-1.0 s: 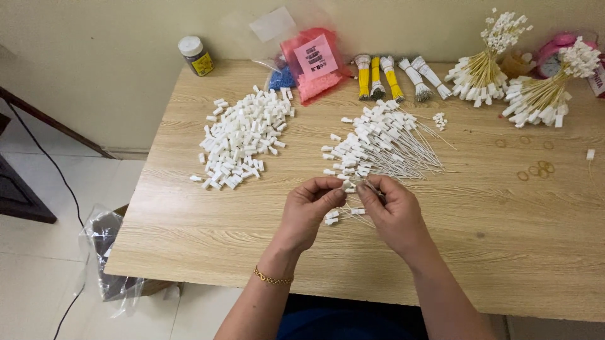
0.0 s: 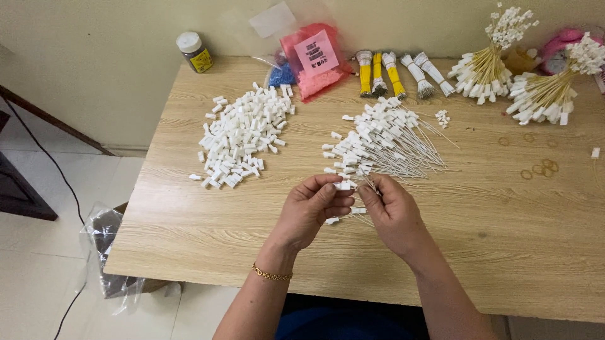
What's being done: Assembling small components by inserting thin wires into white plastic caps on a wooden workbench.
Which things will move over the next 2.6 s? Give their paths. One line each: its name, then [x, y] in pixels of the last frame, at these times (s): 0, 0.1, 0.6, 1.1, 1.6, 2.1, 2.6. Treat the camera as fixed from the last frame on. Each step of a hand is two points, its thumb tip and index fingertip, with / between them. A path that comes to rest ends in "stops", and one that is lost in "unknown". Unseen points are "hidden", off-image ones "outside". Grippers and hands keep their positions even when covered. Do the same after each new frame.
small bunch of thin wires: [372, 186] [372, 185] [369, 185] [360, 183] [360, 167] [363, 177] [376, 192]
white plastic cap: hidden hidden hidden hidden hidden [335, 172] [336, 184]
left hand: [333, 186]/[340, 179] [332, 186]/[340, 179] [335, 184]/[343, 179] [331, 177]/[334, 174] [272, 147]/[271, 142] [326, 181]/[330, 173] [338, 190]/[337, 178]
right hand: [366, 187]/[360, 192] [363, 189]/[361, 196] [358, 187]/[356, 193] [350, 187]/[354, 194] [360, 176]/[349, 163] [352, 176]/[349, 170] [363, 192]/[362, 186]

